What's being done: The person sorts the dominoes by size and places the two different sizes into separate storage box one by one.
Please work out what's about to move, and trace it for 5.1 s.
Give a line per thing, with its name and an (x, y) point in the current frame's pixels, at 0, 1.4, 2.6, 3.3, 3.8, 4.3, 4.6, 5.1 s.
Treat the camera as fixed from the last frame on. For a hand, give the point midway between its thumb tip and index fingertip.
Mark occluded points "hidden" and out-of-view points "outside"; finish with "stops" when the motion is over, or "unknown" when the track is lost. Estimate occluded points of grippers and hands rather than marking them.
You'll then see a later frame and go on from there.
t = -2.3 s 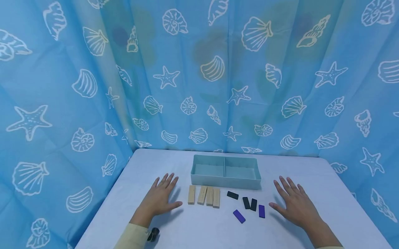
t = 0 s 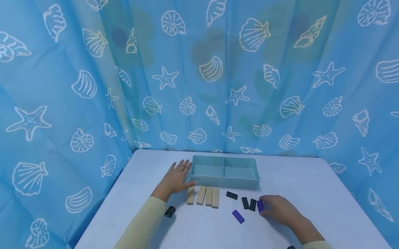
purple domino: (261, 206) (247, 176) (236, 164) (231, 169) (227, 172) stops
left hand: (198, 170) (203, 164) unknown
right hand: (260, 204) (249, 172) (239, 160) (234, 165) stops

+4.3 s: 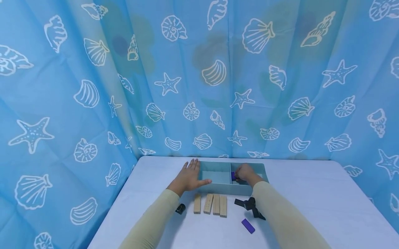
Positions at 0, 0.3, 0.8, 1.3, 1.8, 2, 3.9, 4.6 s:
right hand: (237, 174) (237, 174) (239, 173) (236, 171) (237, 170) (238, 171) (249, 193) (252, 208)

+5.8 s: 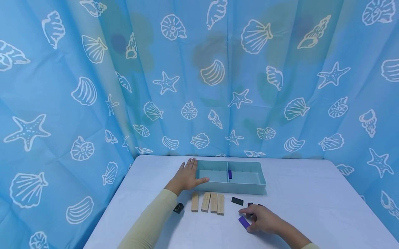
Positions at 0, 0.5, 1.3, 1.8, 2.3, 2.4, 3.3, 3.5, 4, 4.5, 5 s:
purple domino: (244, 223) (244, 222) (245, 221) (245, 210) (244, 197) (244, 194) (241, 171) (240, 165) (237, 167) (235, 171) (235, 175)
right hand: (244, 218) (244, 219) (246, 217) (245, 204) (245, 192) (244, 188) (243, 166) (242, 162) (240, 163) (238, 168) (239, 172)

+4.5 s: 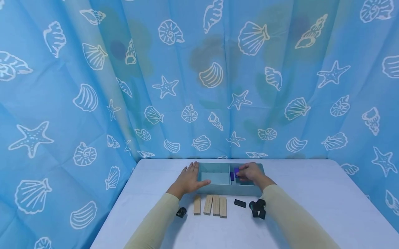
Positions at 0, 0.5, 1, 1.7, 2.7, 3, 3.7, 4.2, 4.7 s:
right hand: (239, 169) (241, 173) (240, 175) (239, 175) (242, 171) (244, 171) (252, 183) (255, 198) (255, 203)

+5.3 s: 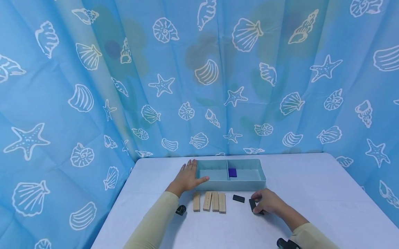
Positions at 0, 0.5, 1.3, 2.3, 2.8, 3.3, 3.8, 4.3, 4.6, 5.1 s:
black domino: (253, 205) (254, 206) (252, 194) (246, 173) (243, 168) (240, 170) (240, 171) stops
right hand: (253, 202) (254, 199) (252, 185) (246, 166) (244, 162) (242, 165) (242, 168) stops

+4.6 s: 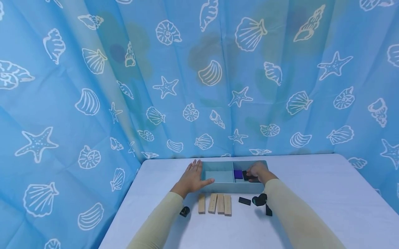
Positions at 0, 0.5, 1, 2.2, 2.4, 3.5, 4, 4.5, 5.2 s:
right hand: (249, 172) (249, 172) (247, 173) (248, 168) (248, 167) (259, 176) (265, 186) (268, 196) (269, 202)

